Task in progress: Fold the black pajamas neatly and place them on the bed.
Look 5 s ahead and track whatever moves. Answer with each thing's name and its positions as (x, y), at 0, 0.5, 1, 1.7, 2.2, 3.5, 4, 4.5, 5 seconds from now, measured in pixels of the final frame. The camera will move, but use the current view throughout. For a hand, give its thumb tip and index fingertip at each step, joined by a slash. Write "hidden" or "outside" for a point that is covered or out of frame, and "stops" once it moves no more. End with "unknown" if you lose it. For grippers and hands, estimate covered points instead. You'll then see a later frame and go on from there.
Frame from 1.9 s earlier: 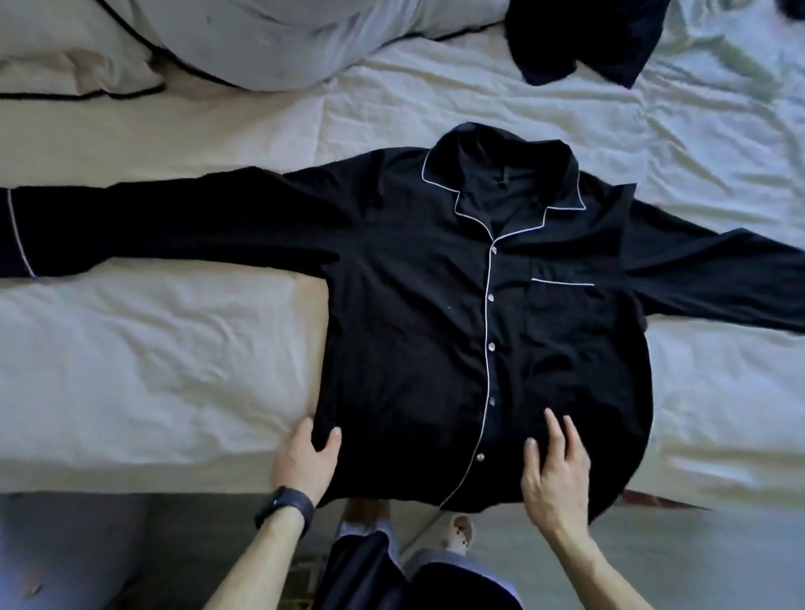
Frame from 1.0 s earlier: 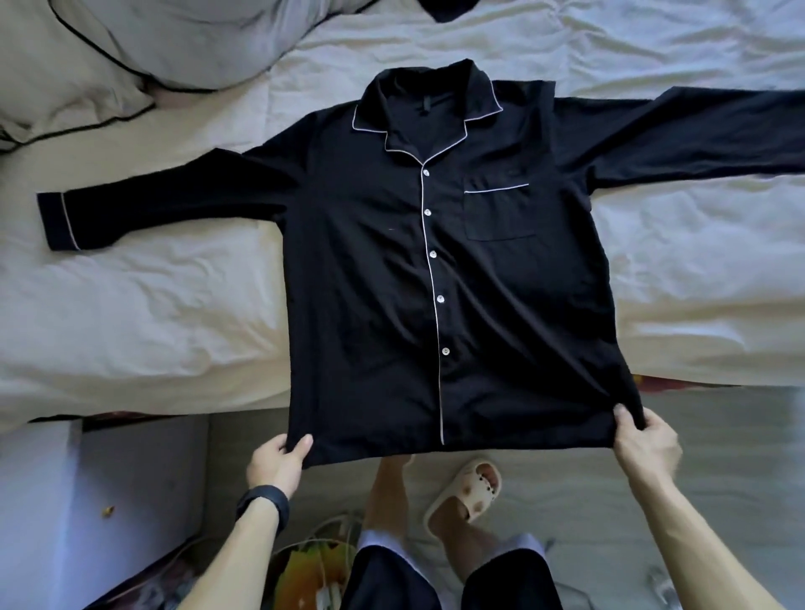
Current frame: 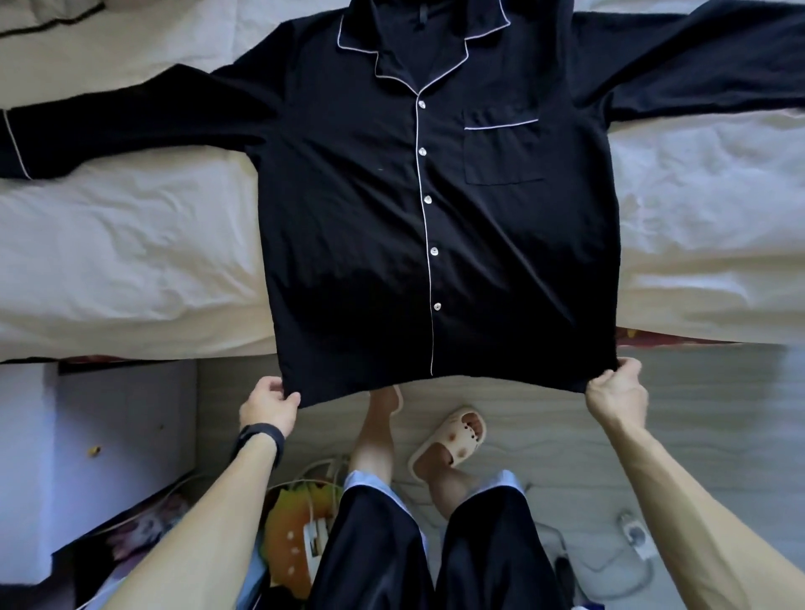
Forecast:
black pajama shirt with white piping: (434, 195) (423, 199) (423, 199) (432, 156) (495, 111) (661, 25) (542, 53) (445, 168) (419, 197)
left hand: (298, 391)/(285, 386) (412, 247)/(403, 211) (459, 175)/(462, 136) (593, 34)/outside (637, 6)/(614, 18) outside outside (407, 121)/(407, 128) (309, 224)/(278, 225)
right hand: (611, 377)/(622, 371) (467, 240)/(473, 207) (482, 170)/(490, 134) (743, 70)/(738, 95) outside outside outside (634, 34)/(595, 47) (580, 90)/(558, 105)

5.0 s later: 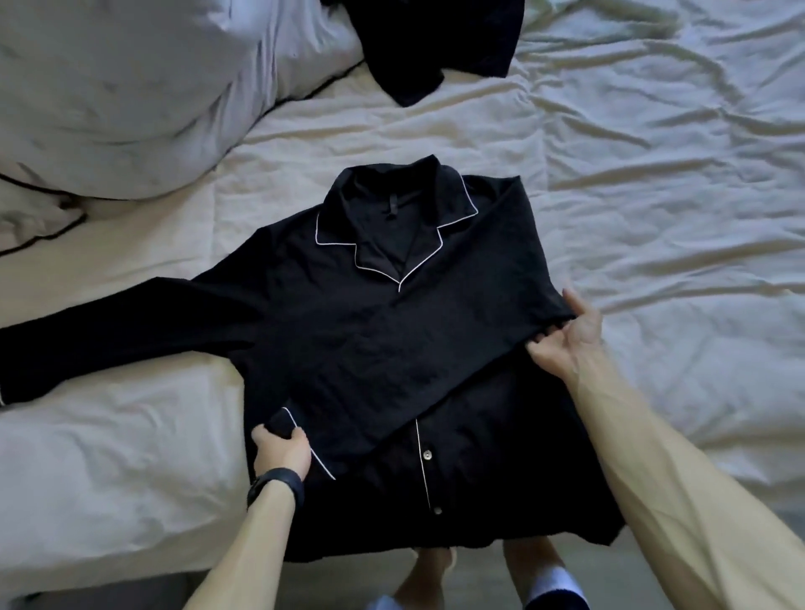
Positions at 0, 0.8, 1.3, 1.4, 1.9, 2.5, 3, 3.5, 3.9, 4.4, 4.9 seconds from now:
black pajama shirt with white piping: (409, 365) (452, 339) (447, 334) (445, 332) (456, 331) (426, 352) (414, 358) (409, 359) (445, 349) (467, 343) (424, 344)
left hand: (297, 430)/(265, 428) (525, 184)/(518, 191) (539, 189)/(508, 204) (530, 186)/(504, 193) (533, 190)/(511, 190) (385, 336)/(372, 327) (329, 395)/(321, 377) (357, 343)/(352, 310) (526, 217)/(503, 187) (535, 211)/(519, 184) (433, 382)/(415, 336)
right hand: (556, 288)/(536, 291) (548, 320)/(547, 326) (574, 297)/(555, 305) (565, 300)/(556, 309) (545, 293)/(545, 305) (404, 377)/(413, 381) (400, 397)/(407, 404) (545, 354)/(529, 353) (544, 305)/(533, 307) (577, 315)/(572, 325) (486, 274)/(501, 241)

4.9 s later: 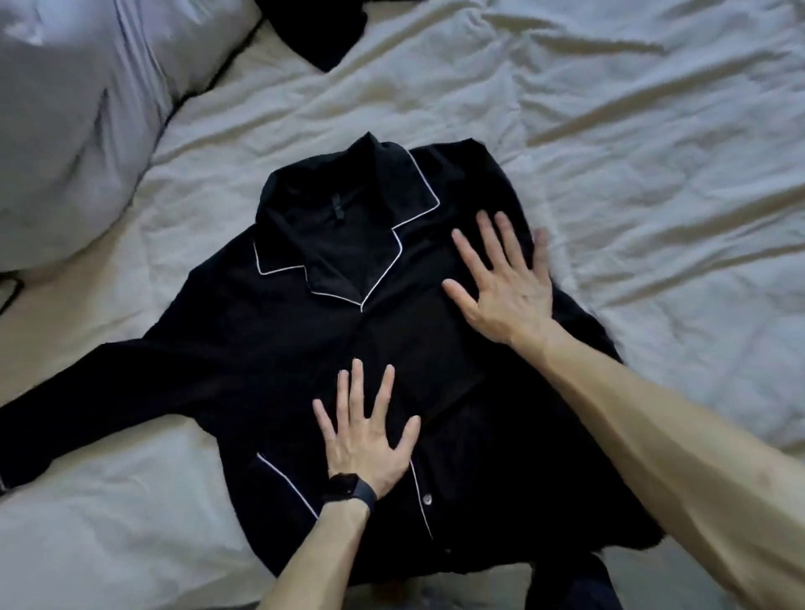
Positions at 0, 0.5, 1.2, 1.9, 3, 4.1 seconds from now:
black pajama shirt with white piping: (396, 371) (396, 371) (145, 427) outside (291, 560) (400, 411)
left hand: (413, 421)/(385, 369) (331, 506)/(306, 454) outside/(7, 489) outside outside (266, 511)/(238, 483)
right hand: (454, 281)/(469, 232) (341, 453)/(345, 399) (29, 451)/(20, 413) outside outside (500, 507)/(522, 461)

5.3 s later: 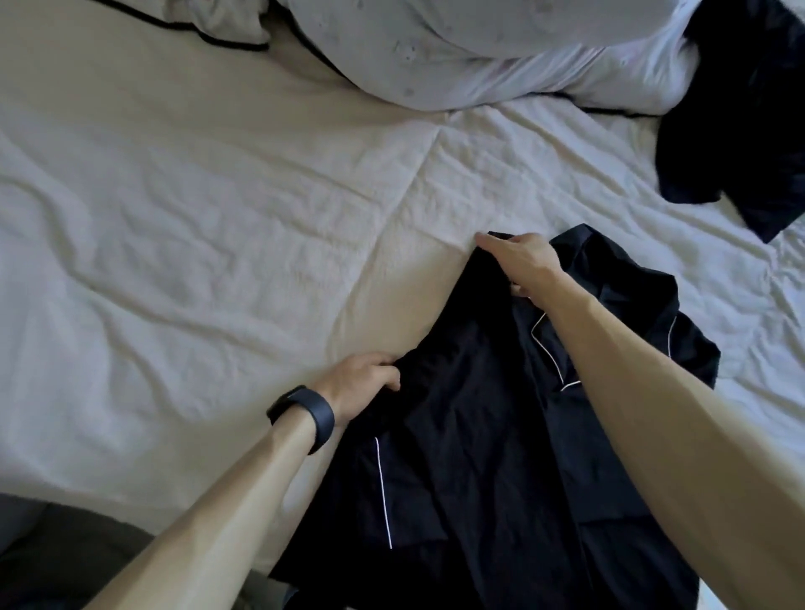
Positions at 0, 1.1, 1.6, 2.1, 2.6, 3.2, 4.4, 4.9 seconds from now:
black pajama shirt with white piping: (522, 453) (529, 450) (545, 461) (544, 460) (544, 460) (522, 468) outside outside
left hand: (401, 381)/(414, 376) (467, 275)/(449, 288) (527, 374)/(525, 320) (530, 444)/(534, 388) (463, 521)/(440, 462) outside/(267, 609) outside outside
right hand: (475, 235)/(491, 261) (570, 516)/(573, 519) (588, 545)/(601, 547) (614, 566)/(643, 544) (593, 603)/(637, 569) outside outside outside

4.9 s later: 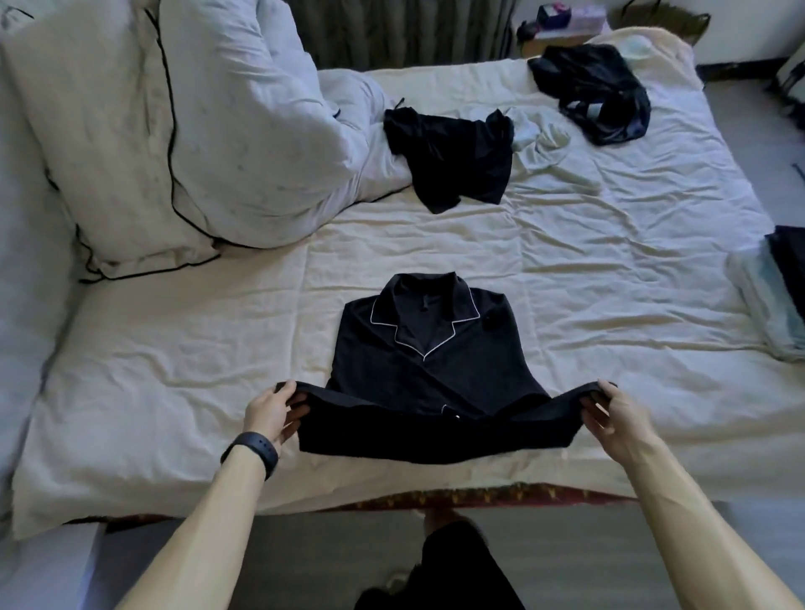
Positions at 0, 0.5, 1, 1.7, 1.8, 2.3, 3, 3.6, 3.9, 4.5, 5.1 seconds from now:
black pajama shirt with white piping: (430, 384) (428, 340) (427, 342) (425, 334) (425, 323) (429, 331) stops
left hand: (292, 383)/(297, 386) (328, 293)/(331, 297) (336, 300)/(325, 284) (335, 279)/(332, 281) (329, 270)/(327, 271) (407, 271)/(401, 261) (400, 274)/(397, 269) (405, 276)/(401, 278) (397, 261)/(387, 276) (326, 278)/(321, 286) (324, 351)/(320, 377)
right hand: (595, 384)/(595, 387) (516, 283)/(515, 284) (514, 302)/(535, 292) (507, 272)/(510, 278) (511, 264)/(511, 268) (450, 272)/(452, 260) (445, 272)/(448, 269) (454, 271)/(458, 277) (464, 262)/(470, 275) (525, 268)/(526, 276) (524, 342)/(534, 354)

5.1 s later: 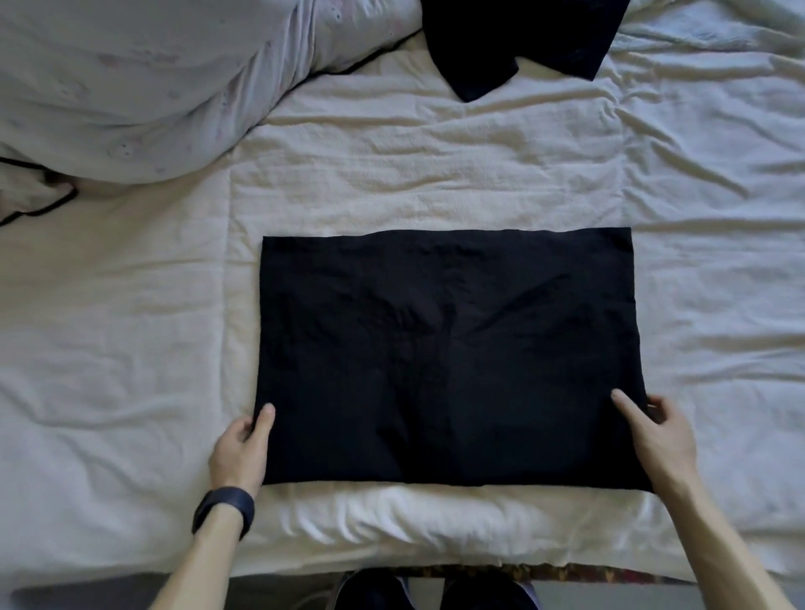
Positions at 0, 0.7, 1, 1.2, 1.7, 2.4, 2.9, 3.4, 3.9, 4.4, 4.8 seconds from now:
black pajama shirt with white piping: (450, 358) (440, 386) (439, 391) (442, 397) (444, 402) (444, 374) stops
left hand: (266, 401)/(264, 442) (268, 475)/(252, 469) (265, 474)/(258, 471) (259, 486)/(253, 495) (271, 494)/(250, 493) (358, 426)/(341, 388) (381, 306)/(365, 271) (383, 425)/(365, 386) (383, 436)/(357, 403) (668, 493)/(639, 432) (654, 483)/(653, 483)
right hand: (613, 389)/(624, 402) (645, 486)/(650, 481) (641, 481)/(643, 496) (654, 494)/(654, 507) (655, 506)/(661, 519) (554, 406)/(576, 365) (508, 293)/(522, 255) (454, 433)/(469, 389) (633, 456)/(634, 410) (749, 461)/(746, 416) (754, 466)/(747, 418)

